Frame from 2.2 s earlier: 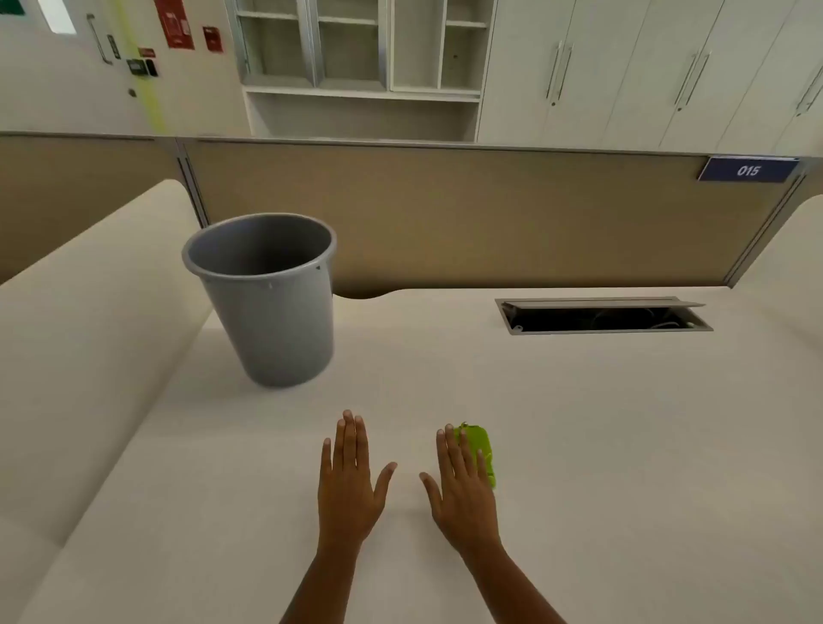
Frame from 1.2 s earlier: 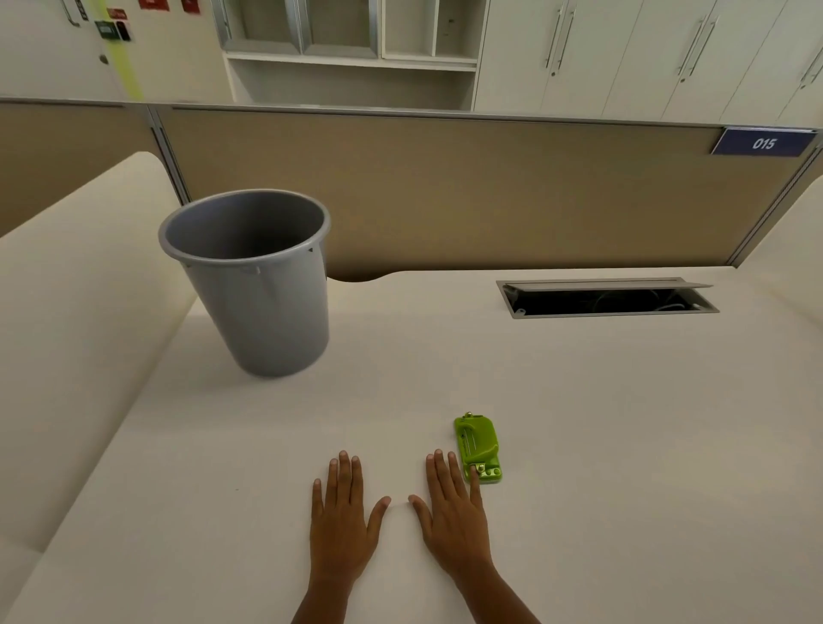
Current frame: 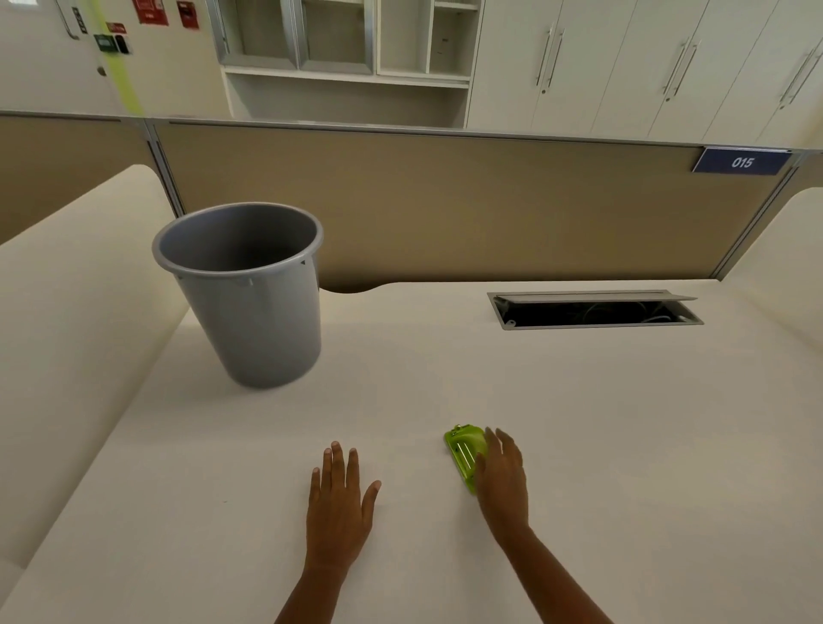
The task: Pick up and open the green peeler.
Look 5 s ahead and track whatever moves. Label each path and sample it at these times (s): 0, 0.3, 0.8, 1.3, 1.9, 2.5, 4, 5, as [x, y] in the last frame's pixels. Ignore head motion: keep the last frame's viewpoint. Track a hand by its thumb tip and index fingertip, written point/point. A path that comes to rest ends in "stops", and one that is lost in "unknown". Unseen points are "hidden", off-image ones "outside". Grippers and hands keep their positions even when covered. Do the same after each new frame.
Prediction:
green peeler body (hole-punch-like): [467, 455] [469, 457] [446, 444] [436, 454] [436, 451] [414, 451] [406, 441] [411, 444]
left hand: [367, 467]/[348, 462] [366, 461]/[350, 459] [403, 446]/[399, 419] [401, 433]/[409, 429] [404, 442]/[416, 443] [382, 425]/[415, 424] [374, 406]/[414, 400] [385, 410]/[423, 411]
right hand: [484, 456]/[485, 431] [483, 448]/[486, 471] [460, 434]/[449, 450] [469, 428]/[435, 452] [453, 427]/[440, 426] [402, 483]/[392, 441] [427, 417]/[400, 425] [418, 403]/[407, 421]

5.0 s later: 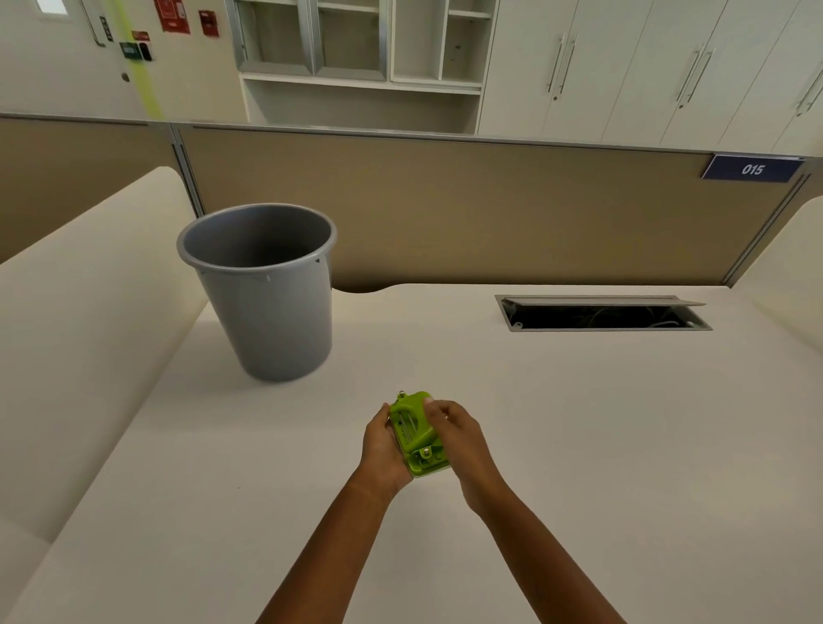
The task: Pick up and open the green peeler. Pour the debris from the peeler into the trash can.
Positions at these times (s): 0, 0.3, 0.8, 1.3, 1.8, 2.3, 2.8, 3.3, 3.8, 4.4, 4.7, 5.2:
green peeler body (hole-punch-like): [418, 434] [418, 437] [425, 435] [444, 409] [440, 409] [436, 403] [424, 419] [454, 406] [469, 405] [478, 406] [480, 430] [480, 449]
left hand: [393, 403]/[430, 405] [396, 407]/[431, 409] [408, 406]/[434, 408] [421, 411]/[453, 405] [417, 416]/[442, 407] [412, 411]/[440, 403] [400, 406]/[432, 396] [398, 406]/[431, 395] [402, 407]/[436, 398] [392, 405]/[430, 397] [386, 408]/[423, 399] [382, 404]/[414, 397]
right hand: [425, 396]/[414, 412] [422, 405]/[409, 409] [429, 406]/[416, 404] [453, 383]/[440, 386] [449, 383]/[437, 386] [447, 379]/[434, 382] [440, 396]/[441, 392] [466, 399]/[446, 402] [473, 401]/[449, 397] [489, 401]/[470, 398] [493, 414]/[485, 414] [488, 432]/[482, 433]

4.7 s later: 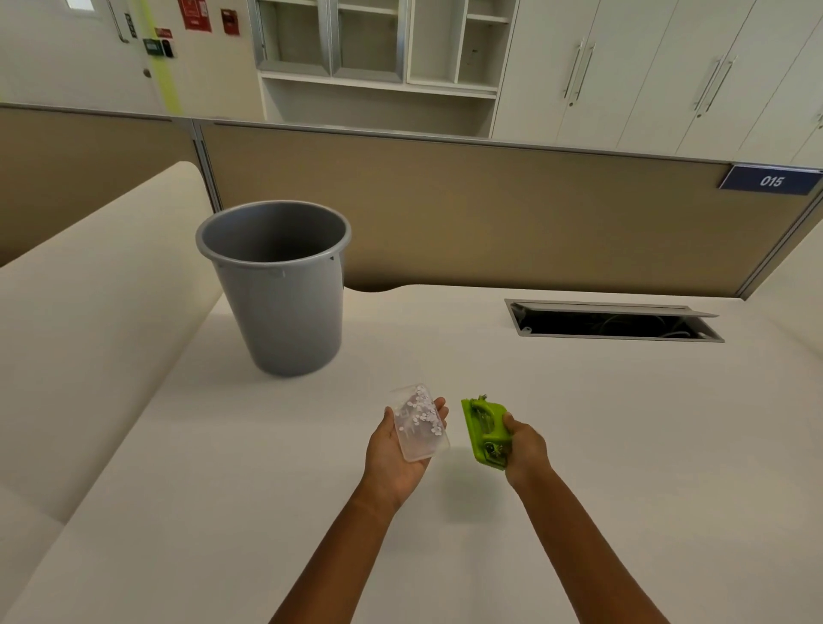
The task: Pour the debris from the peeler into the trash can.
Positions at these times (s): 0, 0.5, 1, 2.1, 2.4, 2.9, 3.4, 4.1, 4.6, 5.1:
green peeler body (hole-punch-like): [487, 432] [486, 451] stops
clear plastic debris tray: [418, 422] [414, 420] [413, 416] [422, 409] [424, 400] [397, 350] [349, 260] [275, 219] [268, 255] [277, 208]
left hand: [395, 406]/[432, 399] [390, 402]/[423, 397] [388, 400]/[419, 393] [405, 401]/[421, 390] [402, 397]/[418, 385] [311, 299]/[281, 276] [277, 250]/[216, 225] [283, 255]/[208, 232] stops
right hand: [501, 417]/[493, 416] [495, 434]/[488, 436] [496, 439]/[491, 442] [443, 404]/[410, 407] [439, 399]/[407, 398] [415, 350]/[383, 352] [367, 259]/[340, 263] [278, 206]/[275, 219] [243, 241]/[258, 246] [287, 198]/[277, 208]

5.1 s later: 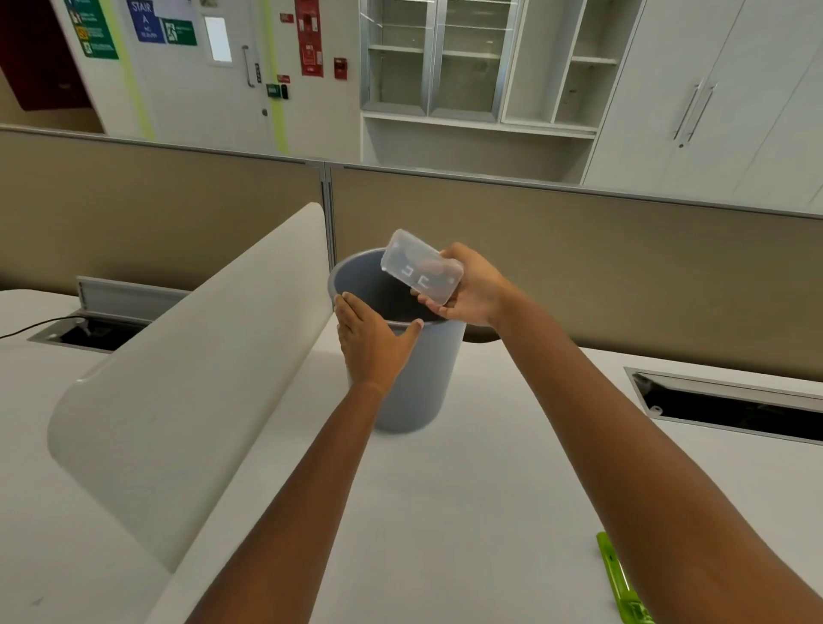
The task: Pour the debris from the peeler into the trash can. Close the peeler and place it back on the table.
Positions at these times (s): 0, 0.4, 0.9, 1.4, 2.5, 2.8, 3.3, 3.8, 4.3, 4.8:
green peeler body (hole-punch-like): [621, 582] [621, 582] [621, 582] [621, 582] [621, 582] [621, 582] [621, 582] [629, 577] [593, 541] [555, 535]
clear plastic debris tray: [422, 266] [460, 285] [447, 288] [416, 303] [516, 408] [543, 489] [539, 524] [542, 529] [533, 531] [562, 591]
left hand: [420, 317]/[343, 286] [418, 317]/[344, 286] [418, 317]/[343, 288] [418, 316]/[342, 286] [444, 403]/[440, 391] [506, 466]/[544, 470] [511, 489]/[550, 490] [516, 494]/[562, 503] [513, 500]/[550, 503] [525, 508]/[569, 518]
right hand: [435, 257]/[421, 265] [481, 283]/[452, 290] [466, 280]/[449, 287] [422, 281]/[423, 291] [541, 416]/[515, 412] [566, 494]/[543, 483] [624, 563]/[616, 561] [645, 572]/[641, 571] [615, 539]/[607, 529] [582, 533]/[573, 522]

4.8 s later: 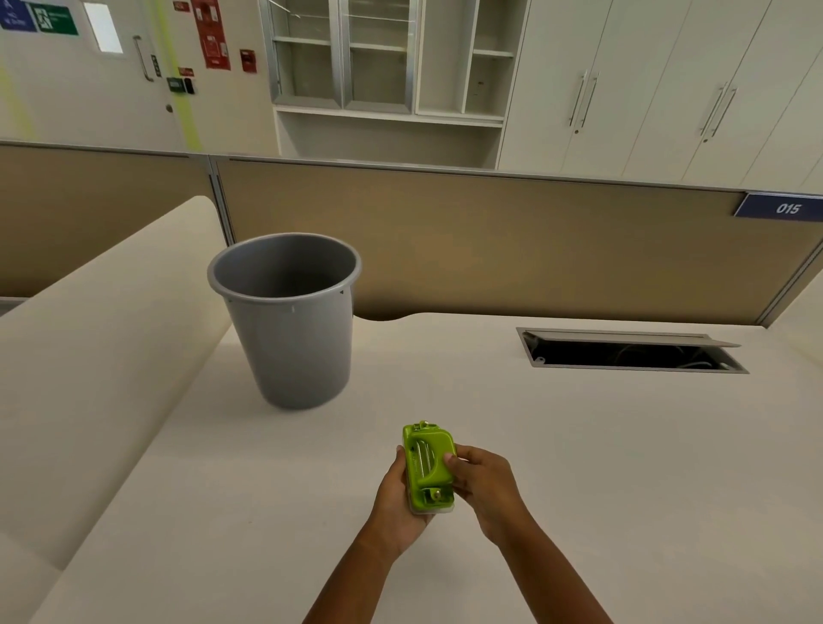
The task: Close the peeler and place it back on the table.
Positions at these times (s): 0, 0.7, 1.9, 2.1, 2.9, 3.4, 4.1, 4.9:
green peeler body (hole-punch-like): [430, 467] [429, 469] [443, 498] [445, 501] [423, 486] [430, 482] [426, 478] [444, 476]
left hand: [405, 450]/[439, 450] [402, 450]/[437, 447] [419, 465]/[462, 481] [424, 469]/[469, 485] [406, 460]/[434, 460] [408, 458]/[442, 462] [409, 459]/[433, 452] [427, 456]/[452, 452]
right hand: [443, 457]/[435, 450] [442, 461]/[435, 454] [464, 463]/[454, 457] [467, 465]/[457, 462] [416, 520]/[399, 481] [417, 521]/[415, 482] [445, 496]/[437, 502] [447, 469]/[442, 476]

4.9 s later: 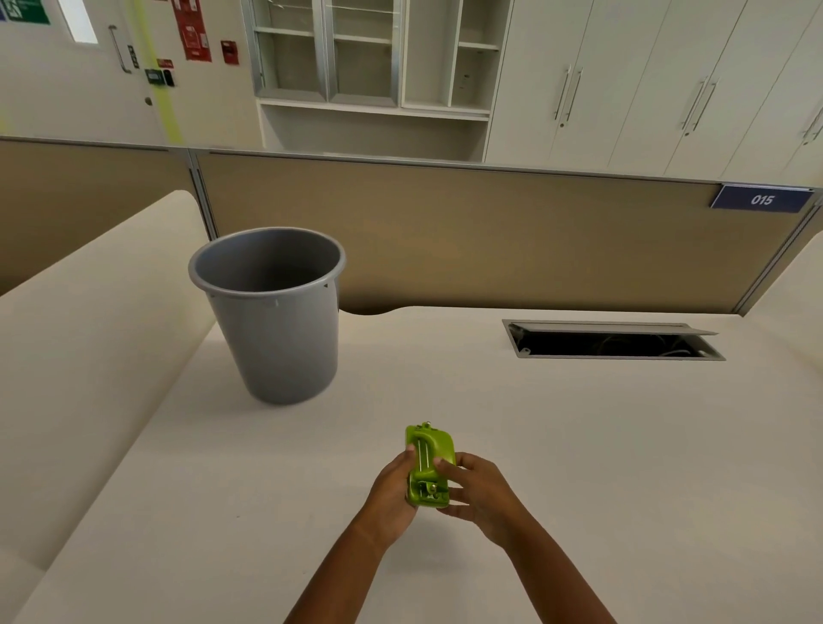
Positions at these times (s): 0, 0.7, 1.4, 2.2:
green peeler body (hole-punch-like): [430, 464] [452, 459] [453, 466] [485, 482]
left hand: [413, 446]/[437, 441] [435, 483]/[448, 483] [430, 486]/[442, 487] [377, 495]/[369, 498]
right hand: [432, 458]/[427, 465] [450, 456]/[452, 462] [452, 471]/[454, 476] [489, 482]/[493, 489]

